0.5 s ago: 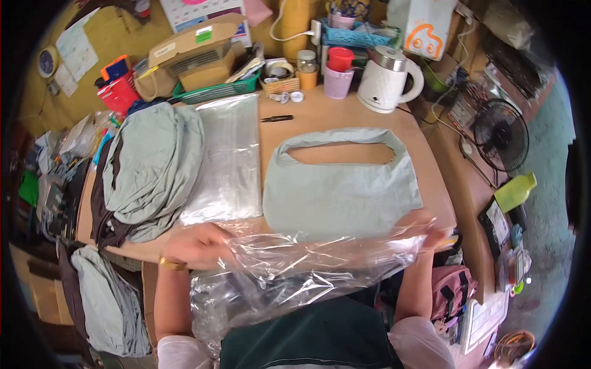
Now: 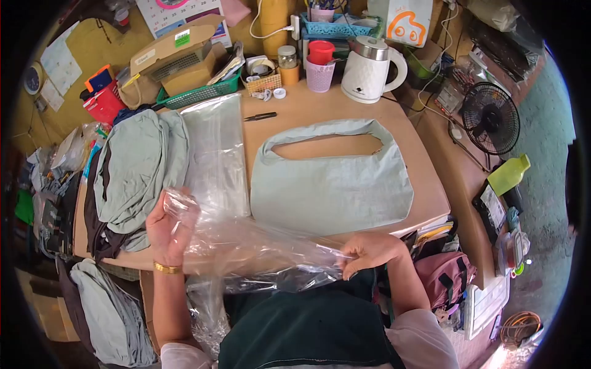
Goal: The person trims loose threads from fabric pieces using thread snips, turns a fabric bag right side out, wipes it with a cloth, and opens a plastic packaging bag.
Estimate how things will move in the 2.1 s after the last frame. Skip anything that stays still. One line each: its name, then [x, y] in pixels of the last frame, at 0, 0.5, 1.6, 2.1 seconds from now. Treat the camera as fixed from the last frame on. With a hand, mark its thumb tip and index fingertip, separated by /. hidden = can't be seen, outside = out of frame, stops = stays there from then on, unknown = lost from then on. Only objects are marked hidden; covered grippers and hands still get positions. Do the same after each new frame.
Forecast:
clear plastic packaging bag: [259, 251] [297, 243] [263, 229] [282, 236]
left hand: [167, 198]/[187, 199] [215, 252]/[225, 255] [176, 213]/[192, 211] [202, 227]/[219, 229]
right hand: [348, 254]/[349, 257] [382, 199]/[373, 208] [347, 227]/[339, 227] [381, 201]/[363, 204]

